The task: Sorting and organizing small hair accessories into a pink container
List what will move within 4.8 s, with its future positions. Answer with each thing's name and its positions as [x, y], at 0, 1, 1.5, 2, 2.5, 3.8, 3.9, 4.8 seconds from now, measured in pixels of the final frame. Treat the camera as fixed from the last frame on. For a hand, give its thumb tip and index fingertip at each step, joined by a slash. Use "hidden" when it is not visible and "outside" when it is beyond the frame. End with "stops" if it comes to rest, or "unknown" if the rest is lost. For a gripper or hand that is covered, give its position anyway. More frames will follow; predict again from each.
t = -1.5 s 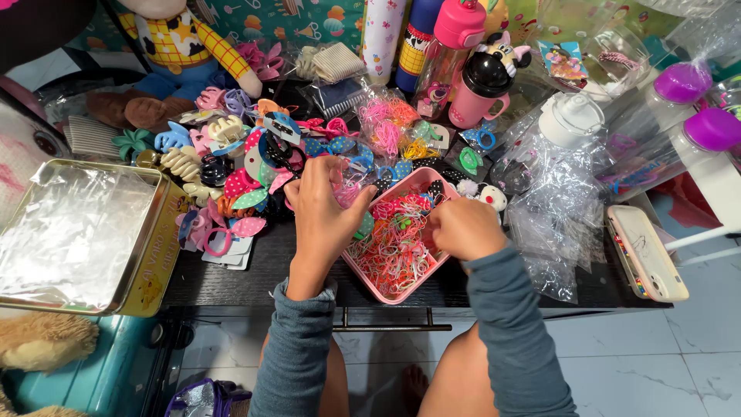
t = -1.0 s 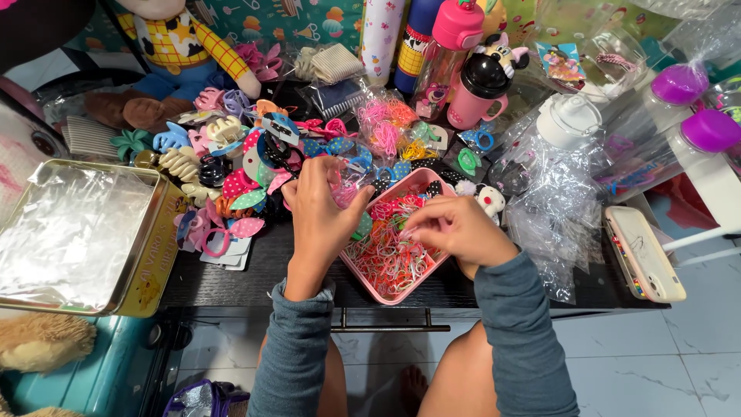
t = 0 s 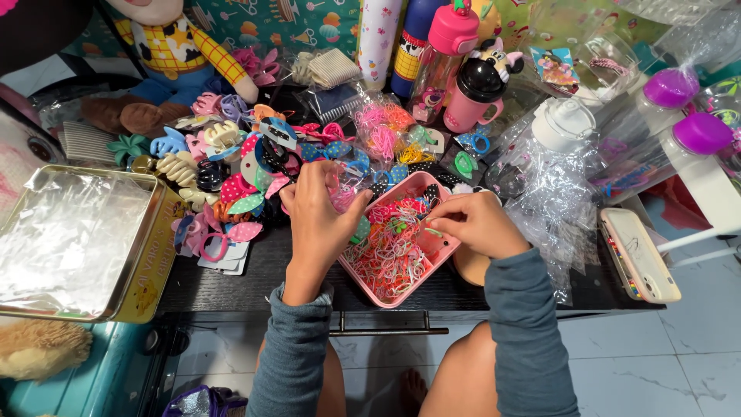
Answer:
right hand: [434, 224]/[427, 221] [433, 247]/[433, 241] [433, 226]/[428, 218] [410, 223]/[404, 205] [448, 237]/[422, 243] [430, 244]/[421, 246] [436, 236]/[423, 240] [396, 220]/[393, 217]

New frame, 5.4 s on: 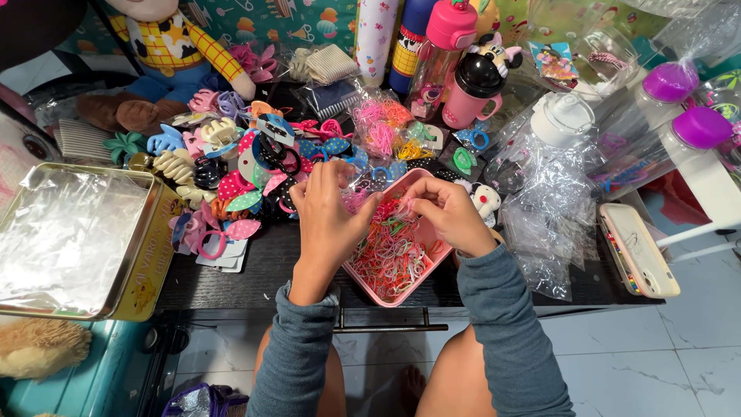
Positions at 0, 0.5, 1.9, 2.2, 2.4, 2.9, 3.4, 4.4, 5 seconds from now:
small clear bag of pink elastics: [357, 192] [363, 195] [337, 185] [342, 184] [344, 189] [342, 192] [331, 194] [332, 194] [339, 195]
left hand: [379, 199]/[352, 175] [384, 204]/[359, 178] [362, 192]/[332, 170] [365, 194]/[336, 172] [367, 196]/[338, 173] [363, 198]/[336, 176] [356, 202]/[324, 179] [359, 202]/[329, 178] [362, 201]/[332, 177]
right hand: [409, 203]/[403, 201] [428, 187]/[423, 183] [401, 227]/[396, 225] [396, 239]/[392, 218] [399, 241]/[394, 221] [416, 205]/[404, 203] [398, 228]/[390, 220] [394, 218]/[390, 217] [369, 231]/[376, 223]

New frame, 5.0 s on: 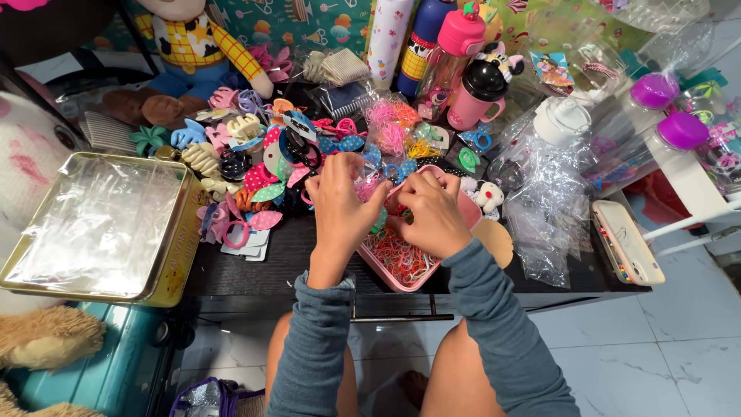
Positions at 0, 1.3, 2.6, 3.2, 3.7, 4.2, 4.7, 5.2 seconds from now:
small clear bag of pink elastics: [367, 183] [371, 180] [386, 195] [389, 193] [396, 197] [399, 197] [370, 186] [362, 179]
left hand: [388, 189]/[362, 166] [390, 188]/[366, 165] [407, 197]/[394, 185] [398, 197]/[396, 187] [412, 201]/[405, 190] [411, 206]/[395, 186] [386, 186]/[367, 167] [379, 184]/[355, 165]
right hand: [388, 220]/[396, 212] [413, 223]/[413, 214] [427, 201]/[421, 201] [439, 206]/[430, 204] [424, 203]/[425, 201] [458, 170]/[456, 175] [438, 196]/[434, 190] [432, 208]/[423, 202]

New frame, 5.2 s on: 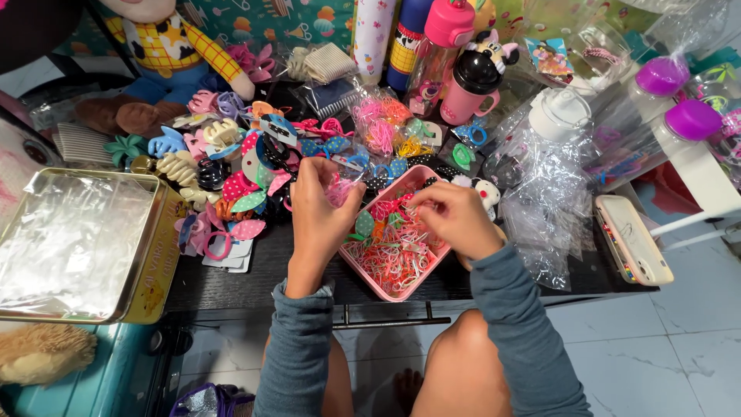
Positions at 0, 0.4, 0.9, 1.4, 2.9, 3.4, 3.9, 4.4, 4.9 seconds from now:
small clear bag of pink elastics: [340, 186] [337, 186] [337, 188] [341, 189] [345, 189] [355, 194] [384, 207] [342, 186] [360, 200]
left hand: [359, 191]/[332, 172] [361, 189]/[330, 171] [363, 190]/[331, 172] [363, 190]/[333, 170] [365, 191]/[337, 171] [372, 194]/[349, 174] [401, 213]/[380, 188] [364, 188]/[333, 172] [379, 198]/[367, 193]
right hand: [420, 212]/[409, 206] [446, 206]/[430, 196] [443, 213]/[428, 200] [400, 238]/[395, 220] [420, 221]/[412, 222] [416, 226]/[416, 223] [419, 189]/[417, 184] [403, 240]/[402, 226] [408, 216]/[405, 211]

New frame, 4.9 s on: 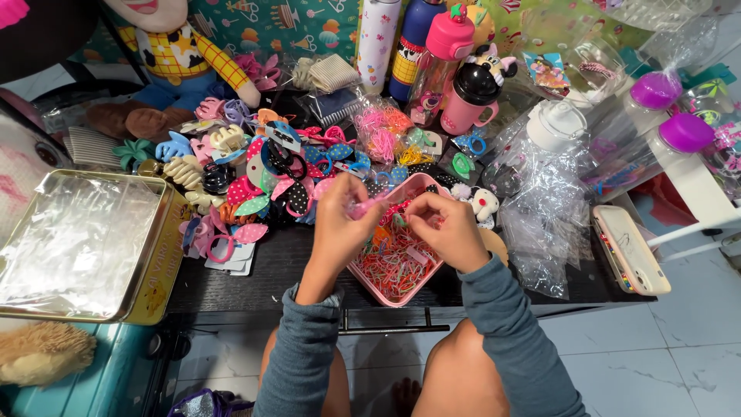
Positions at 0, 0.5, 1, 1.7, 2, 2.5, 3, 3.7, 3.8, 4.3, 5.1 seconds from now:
small clear bag of pink elastics: [361, 206] [377, 211] [378, 209] [381, 212] [346, 196] [349, 197] [364, 199] [359, 198] [359, 198] [357, 197] [372, 208]
red polka-dot bow hair tie: [394, 213] [394, 213] [394, 213] [394, 213] [394, 213] [394, 213] [394, 213] [448, 221] [455, 220] hidden hidden
blue polka-dot bow hair tie: hidden hidden hidden hidden hidden hidden hidden [424, 205] [424, 202] [424, 213] [425, 232]
left hand: [380, 204]/[368, 199] [393, 214]/[383, 206] [397, 213]/[379, 200] [393, 215]/[375, 192] [371, 196]/[340, 178] [376, 198]/[343, 179] [387, 198]/[356, 180] [384, 199]/[353, 180] [384, 198]/[353, 179] [381, 198]/[350, 178] [391, 205]/[378, 204]
right hand: [408, 223]/[405, 217] [412, 218]/[408, 215] [409, 212]/[407, 211] [427, 190]/[411, 187] [417, 211]/[416, 207] [441, 213]/[440, 210] [442, 214]/[429, 208] [451, 224]/[432, 221] [455, 225]/[430, 214] [400, 224]/[387, 210] [395, 241]/[393, 230]

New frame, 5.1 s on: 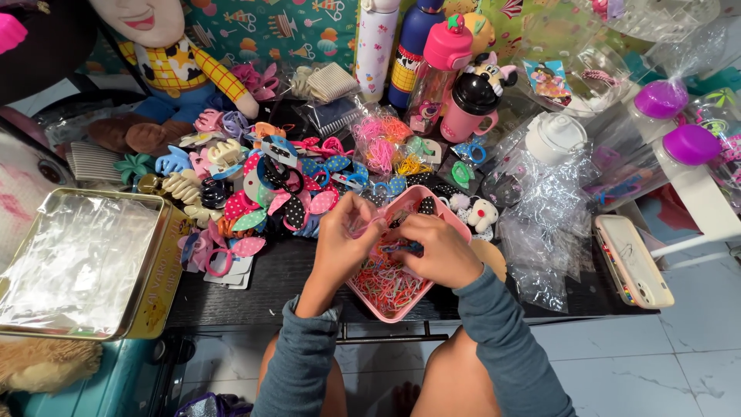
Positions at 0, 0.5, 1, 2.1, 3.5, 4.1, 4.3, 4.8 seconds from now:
small clear bag of pink elastics: [366, 224] [355, 216] [351, 215] [375, 228] [339, 202] stops
left hand: [385, 221]/[372, 220] [376, 217]/[348, 205] [380, 217]/[346, 197] [406, 247]/[373, 210] [361, 212]/[335, 168] stops
right hand: [390, 255]/[389, 243] [400, 249]/[396, 244] [405, 238]/[403, 236] [398, 210]/[386, 209] [411, 223]/[411, 211] [421, 218]/[416, 214] [428, 224]/[421, 225] [386, 249]/[391, 232]

